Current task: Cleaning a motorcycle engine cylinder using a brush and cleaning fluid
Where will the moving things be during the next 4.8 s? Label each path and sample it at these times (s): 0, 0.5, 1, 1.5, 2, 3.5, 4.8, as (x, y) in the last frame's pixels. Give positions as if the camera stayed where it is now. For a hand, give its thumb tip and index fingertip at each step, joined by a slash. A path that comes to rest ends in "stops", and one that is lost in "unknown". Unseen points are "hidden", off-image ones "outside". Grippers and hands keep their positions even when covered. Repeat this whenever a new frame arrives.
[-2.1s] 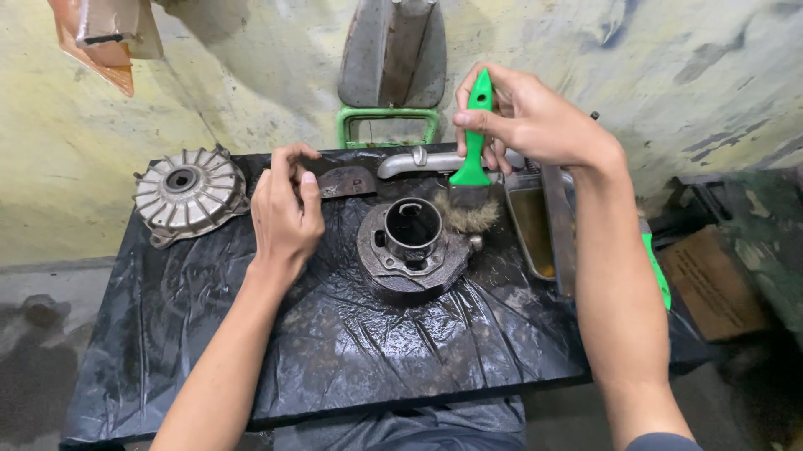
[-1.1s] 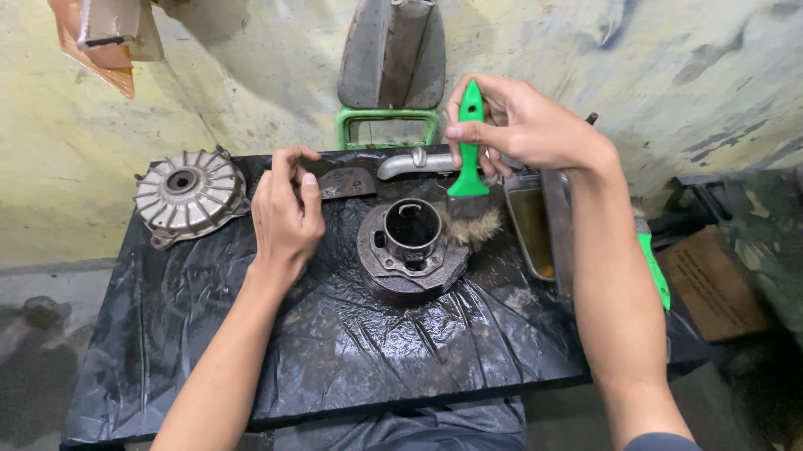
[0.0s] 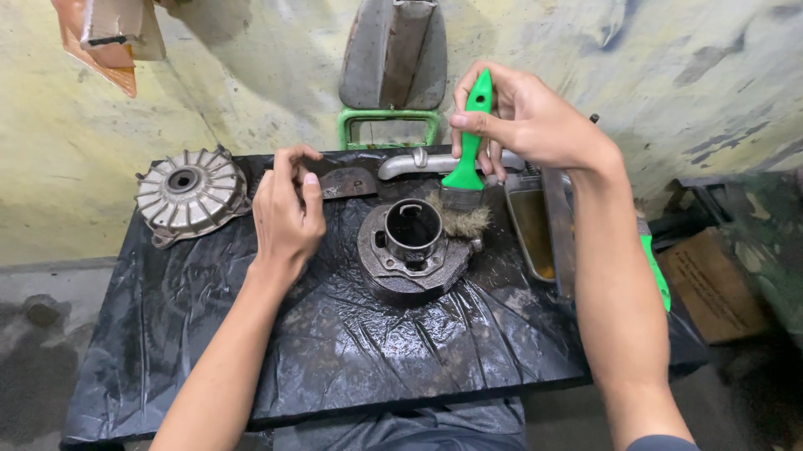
green-handled paintbrush: (468, 159) (475, 175) (470, 173) (486, 157) (476, 160) (420, 147) (483, 176)
right hand: (450, 119)/(463, 111) (455, 135)/(466, 128) (446, 128)/(462, 121) (464, 111)/(481, 108) (454, 121)/(466, 117) (416, 116)/(421, 107) (477, 141)/(468, 129)

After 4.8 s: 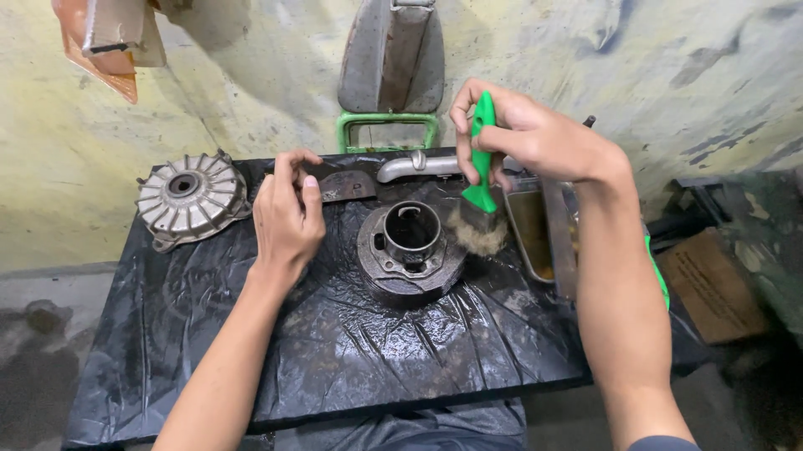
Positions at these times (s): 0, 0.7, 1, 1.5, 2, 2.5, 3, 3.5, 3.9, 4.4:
green-handled paintbrush: (481, 178) (474, 190) (474, 170) (466, 166) (456, 152) (452, 147) (465, 165) (465, 173) (464, 177) (458, 162)
right hand: (475, 143)/(466, 131) (463, 153)/(461, 152) (458, 124)/(465, 123) (440, 120)/(452, 125) (437, 110)/(451, 111) (432, 108)/(446, 111) (435, 122)/(447, 122) (431, 133)/(443, 132) (427, 137)/(441, 137) (429, 124)/(441, 124)

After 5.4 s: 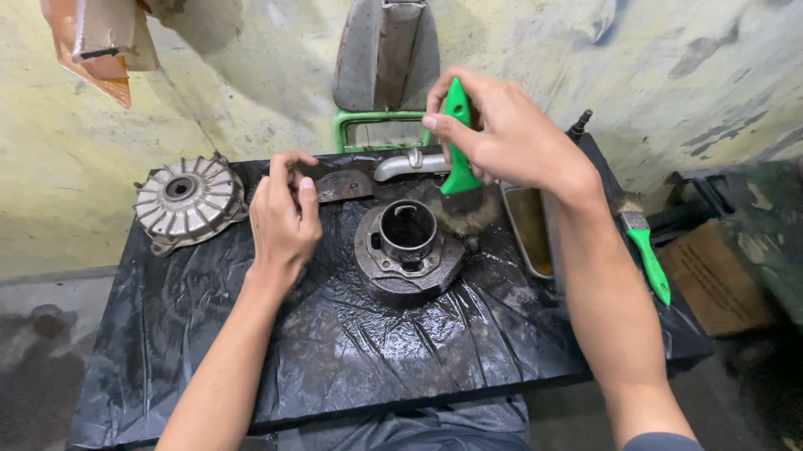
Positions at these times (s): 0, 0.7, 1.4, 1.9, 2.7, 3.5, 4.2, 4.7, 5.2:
green-handled paintbrush: (459, 164) (447, 151) (458, 151) (463, 157) (453, 145) (446, 139) (449, 138) (470, 175) (467, 173)
right hand: (425, 119)/(435, 120) (420, 116)/(432, 115) (425, 121)/(443, 119) (439, 104)/(451, 115) (435, 103)/(447, 106) (432, 97)/(443, 99) (432, 100)/(443, 100) (444, 136)/(441, 140) (439, 138)/(449, 144)

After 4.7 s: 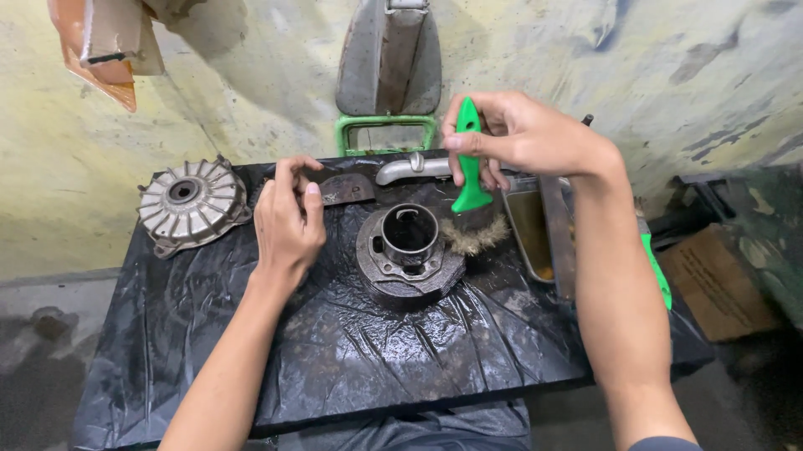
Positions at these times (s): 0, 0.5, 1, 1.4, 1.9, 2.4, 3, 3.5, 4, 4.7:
green-handled paintbrush: (472, 179) (469, 177) (451, 154) (445, 141) (464, 257) (501, 262) (530, 258) (529, 262) (514, 269) (528, 269)
right hand: (446, 140)/(443, 145) (441, 142)/(451, 148) (432, 113)/(437, 116) (432, 101)/(441, 106) (471, 227)/(474, 211) (536, 219)/(543, 206) (578, 229)/(590, 226) (579, 242)/(594, 239) (552, 258)/(577, 256) (573, 277)/(595, 272)

